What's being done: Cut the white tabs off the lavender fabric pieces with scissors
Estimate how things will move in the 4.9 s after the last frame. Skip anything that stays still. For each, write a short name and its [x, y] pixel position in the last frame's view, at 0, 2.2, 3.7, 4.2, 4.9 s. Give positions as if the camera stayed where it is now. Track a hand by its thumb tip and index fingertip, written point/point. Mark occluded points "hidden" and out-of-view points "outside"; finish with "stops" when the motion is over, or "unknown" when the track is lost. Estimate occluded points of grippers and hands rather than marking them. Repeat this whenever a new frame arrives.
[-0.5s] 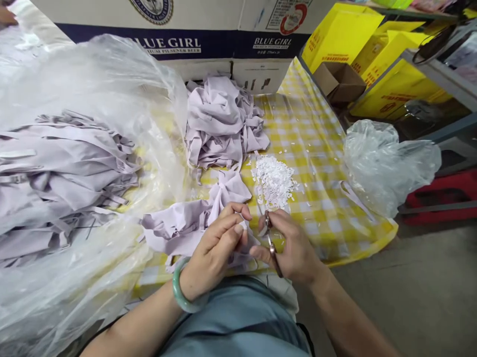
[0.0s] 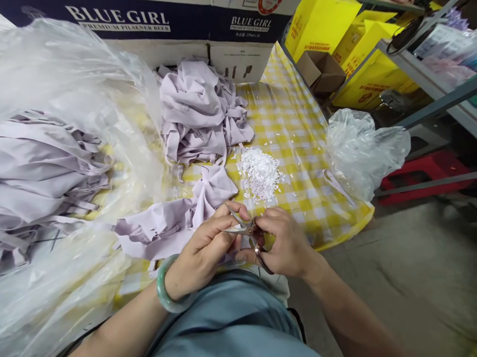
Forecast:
metal scissors with copper handles: [250, 230] [176, 205] [139, 219] [195, 198] [213, 191]
lavender fabric piece with straps: [160, 228] [26, 228] [120, 251] [126, 227] [136, 221]
right hand: [235, 254]/[263, 245] [138, 253]/[167, 220] [158, 233]/[147, 231] [185, 218]/[181, 205] [181, 222]/[193, 214]

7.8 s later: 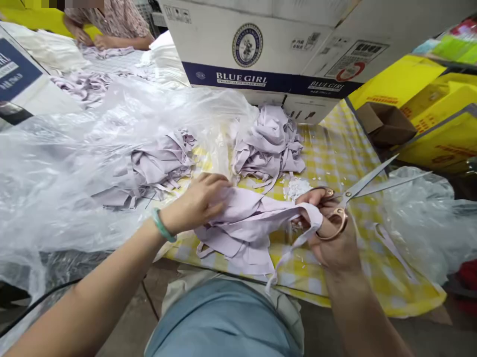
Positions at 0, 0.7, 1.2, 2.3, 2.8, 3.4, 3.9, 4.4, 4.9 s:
metal scissors with copper handles: [344, 198] [462, 2] [277, 174] [398, 152] [461, 188] [466, 171] [238, 216] [260, 201] [249, 204]
lavender fabric piece with straps: [253, 213] [277, 104] [260, 132] hidden hidden hidden hidden hidden hidden
lavender fabric piece with straps: [242, 253] [242, 253] [242, 253] [287, 203] [333, 235] [306, 216] [212, 224] [231, 230] [233, 239]
left hand: [228, 199]/[234, 190] [230, 22]/[229, 13] [220, 179]/[228, 180] [231, 232]/[233, 235] [252, 241]/[255, 248] [220, 202]/[215, 218] [177, 180]/[197, 199] [218, 226]/[234, 203] [235, 224]/[242, 212]
right hand: [299, 209]/[310, 207] [362, 39]/[389, 39] [259, 183]/[269, 176] [319, 174]/[353, 163] [366, 211]/[404, 192] [368, 141]/[369, 153] [221, 227]/[229, 220] [236, 215]/[244, 210] [231, 225]/[242, 222]

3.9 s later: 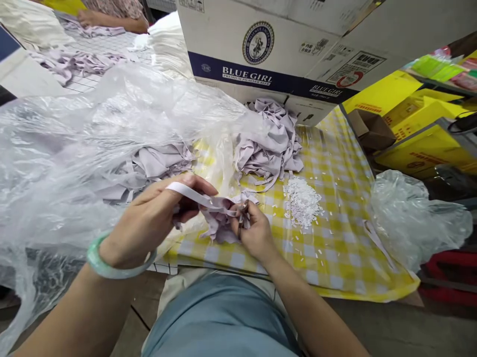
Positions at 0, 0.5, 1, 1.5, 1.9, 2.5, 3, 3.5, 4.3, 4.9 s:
metal scissors with copper handles: [244, 211] [270, 196] [260, 198] [263, 197] [280, 210] [304, 227] [299, 238] [298, 237] [299, 241] [316, 245]
lavender fabric piece with straps: [222, 218] [242, 224] [243, 232] [250, 231] [259, 222] [272, 240] [252, 224] [258, 222] [261, 221] [248, 222]
left hand: [194, 172]/[211, 192] [229, 219]/[245, 197] [245, 218]/[250, 207] [256, 213]/[247, 230] [256, 203]/[253, 222] [281, 202]/[280, 218] [297, 218]/[294, 234] [299, 221]/[300, 235] [300, 222]/[307, 235] [297, 249]/[292, 246]
right hand: [228, 222]/[235, 215] [246, 209]/[253, 205] [244, 218]/[252, 216] [249, 213]/[254, 206] [249, 229]/[260, 213] [286, 232]/[290, 238] [283, 247]/[301, 254] [285, 246]/[302, 254] [286, 247]/[303, 258] [298, 246]/[301, 247]

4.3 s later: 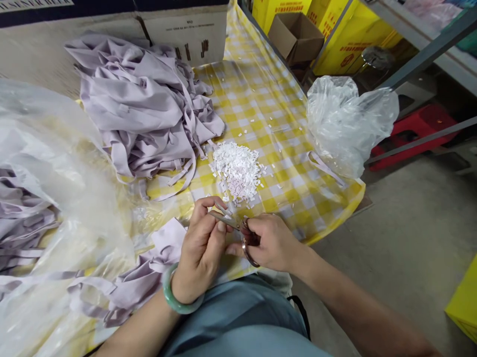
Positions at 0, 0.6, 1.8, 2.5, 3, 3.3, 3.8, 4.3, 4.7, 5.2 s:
metal scissors with copper handles: [241, 229] [259, 226] [127, 274] [74, 264] [106, 274] [31, 280] [223, 242] stops
lavender fabric piece with straps: [149, 268] [161, 256] [146, 290] [138, 294] [114, 305] [55, 304] [139, 256] [148, 253] stops
left hand: [221, 220]/[235, 232] [222, 266]/[220, 260] outside/[51, 352] outside outside unknown
right hand: [226, 250]/[252, 246] [238, 242]/[247, 233] [104, 322]/[127, 294] [86, 308]/[46, 320] [32, 327]/[90, 279] [5, 323]/[37, 292] [204, 278]/[236, 261] [211, 268]/[239, 256] [205, 270]/[238, 258] [205, 269]/[239, 261]

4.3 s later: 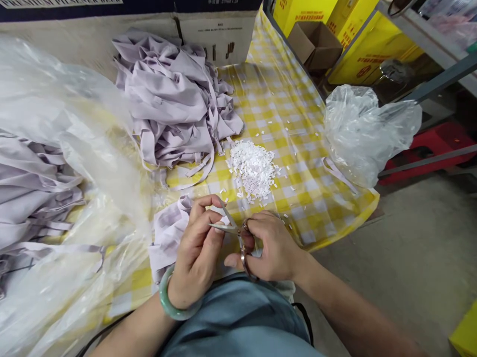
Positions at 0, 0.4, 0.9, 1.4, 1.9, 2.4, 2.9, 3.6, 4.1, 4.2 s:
metal scissors with copper handles: [238, 232] [237, 232] [238, 233] [258, 234] [226, 230] hidden [103, 77] [163, 240] [232, 205] [240, 208]
lavender fabric piece with straps: [170, 236] [170, 236] [172, 236] [183, 235] [192, 230] [87, 35] [128, 75] hidden hidden hidden
lavender fabric piece with straps: hidden hidden hidden hidden hidden hidden hidden hidden [150, 233] [161, 228]
left hand: [219, 223]/[230, 233] [216, 225]/[228, 233] [220, 224]/[230, 234] [246, 218]/[251, 235] [187, 256]/[190, 234] outside [206, 184]/[223, 183] [18, 179]/[39, 178] [195, 254]/[210, 241] [158, 256]/[173, 248]
right hand: [227, 258]/[254, 249] [222, 258]/[253, 250] [222, 257]/[254, 253] [242, 248]/[265, 257] [210, 256]/[217, 225] outside [201, 220]/[199, 200] [137, 275]/[164, 233] [212, 222]/[224, 210] [222, 225]/[234, 208]

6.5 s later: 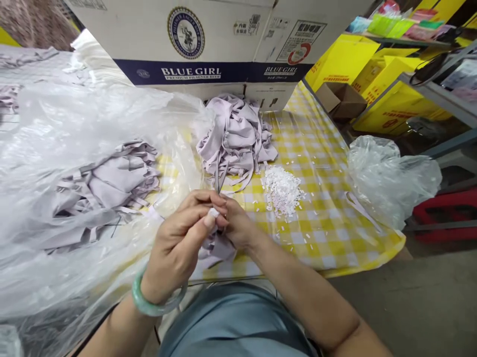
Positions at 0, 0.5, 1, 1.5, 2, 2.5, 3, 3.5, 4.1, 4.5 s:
metal scissors with copper handles: [218, 183] [262, 231] [268, 236] [269, 236] [291, 239] [285, 228] [226, 237] [263, 222] [227, 225] [265, 228]
lavender fabric piece with straps: [215, 246] [209, 230] [219, 225] [222, 224] [233, 225] [225, 238] [212, 232] [221, 223] [214, 226] [220, 227]
left hand: [212, 215]/[225, 229] [247, 213]/[254, 232] [254, 219]/[263, 235] [260, 221]/[265, 238] [283, 218]/[285, 235] [181, 241]/[194, 231] [191, 248]/[200, 249] [230, 237]/[240, 244] [210, 213]/[221, 221] [250, 211]/[257, 227]
right hand: [200, 214]/[208, 206] [250, 246]/[267, 238] [254, 250]/[277, 252] [256, 247]/[279, 253] [281, 238]/[297, 255] [261, 242]/[270, 232] [224, 244]/[221, 238] [238, 215]/[251, 214] [206, 226]/[215, 223] [249, 242]/[266, 233]

